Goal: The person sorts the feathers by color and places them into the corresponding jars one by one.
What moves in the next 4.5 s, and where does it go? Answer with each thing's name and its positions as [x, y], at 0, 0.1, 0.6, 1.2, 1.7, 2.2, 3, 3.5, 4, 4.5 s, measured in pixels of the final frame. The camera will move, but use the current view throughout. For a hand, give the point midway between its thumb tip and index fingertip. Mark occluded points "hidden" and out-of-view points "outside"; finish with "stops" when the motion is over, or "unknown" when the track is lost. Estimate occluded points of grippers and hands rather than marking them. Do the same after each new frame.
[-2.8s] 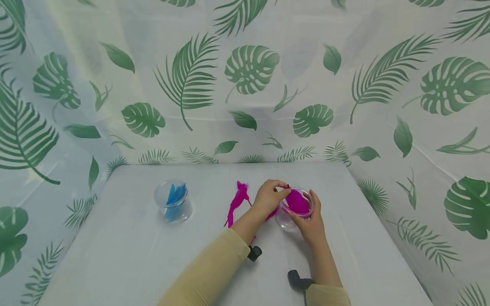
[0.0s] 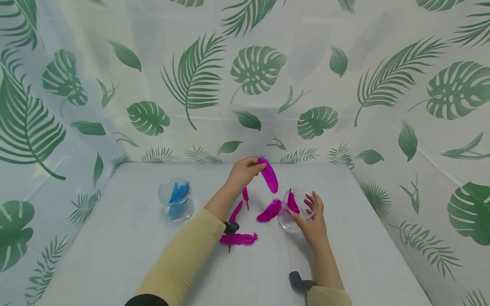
broad magenta feather: [269, 175] [275, 175] [294, 192] [292, 204] hidden hidden hidden hidden hidden hidden
slim magenta feather: [246, 196] [246, 196] [246, 196] [246, 196] [246, 196] [249, 195] [254, 194] [257, 184] [276, 176] [301, 189]
left hand: [272, 166] [278, 165] [297, 179] [286, 184] [261, 203] [255, 198] [251, 203] [253, 194] [265, 172] [287, 179]

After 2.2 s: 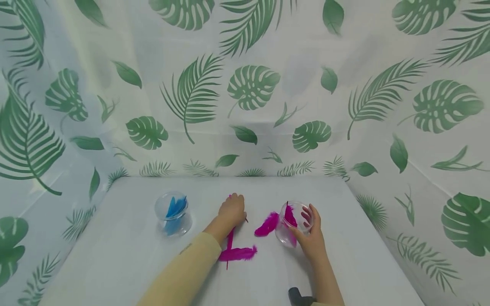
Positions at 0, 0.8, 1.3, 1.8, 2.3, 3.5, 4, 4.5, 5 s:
slim magenta feather: [246, 204] [251, 204] [253, 195] [271, 186] [294, 198] hidden hidden hidden hidden
left hand: [252, 210] [248, 215] [250, 206] [262, 184] [283, 190] [267, 192] [235, 222] [228, 236] [230, 231]

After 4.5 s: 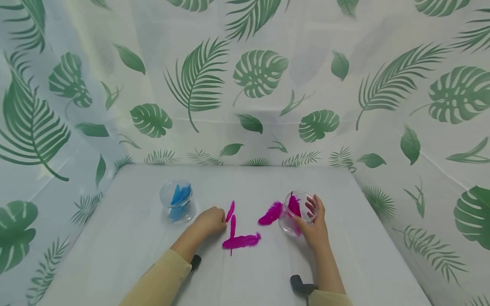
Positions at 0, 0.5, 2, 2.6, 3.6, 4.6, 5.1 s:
slim magenta feather: [230, 212] [234, 206] [271, 179] [295, 192] hidden hidden hidden
left hand: [233, 225] [234, 221] [264, 175] [287, 185] [291, 187] [289, 209] [287, 203]

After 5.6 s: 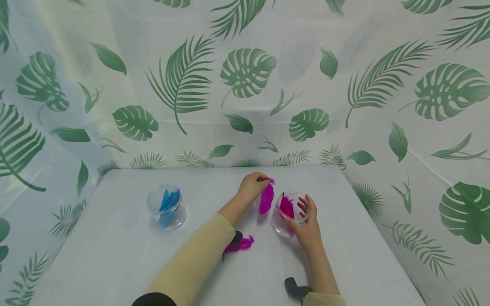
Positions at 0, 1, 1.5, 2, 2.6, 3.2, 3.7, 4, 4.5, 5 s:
broad magenta feather: [266, 198] [290, 202] [287, 208] [287, 207] hidden hidden hidden hidden hidden hidden
slim magenta feather: [226, 231] [226, 231] [226, 231] [226, 231] [225, 233] [233, 235] [231, 224] [236, 223] [250, 201] [284, 195]
left hand: [278, 181] [295, 184] [294, 194] unknown

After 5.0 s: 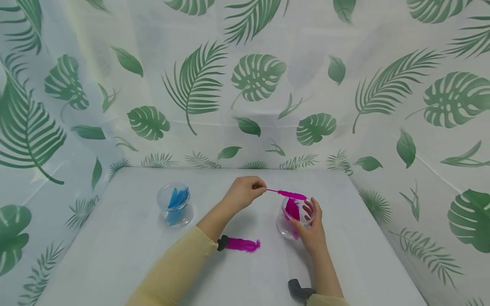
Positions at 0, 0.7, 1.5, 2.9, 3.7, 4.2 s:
slim magenta feather: [291, 195] [295, 209] hidden hidden hidden hidden
broad magenta feather: [241, 245] [241, 245] [241, 245] [253, 246] [242, 244] [260, 204]
left hand: [273, 190] [283, 198] [266, 196] [259, 246] [258, 226] [262, 191]

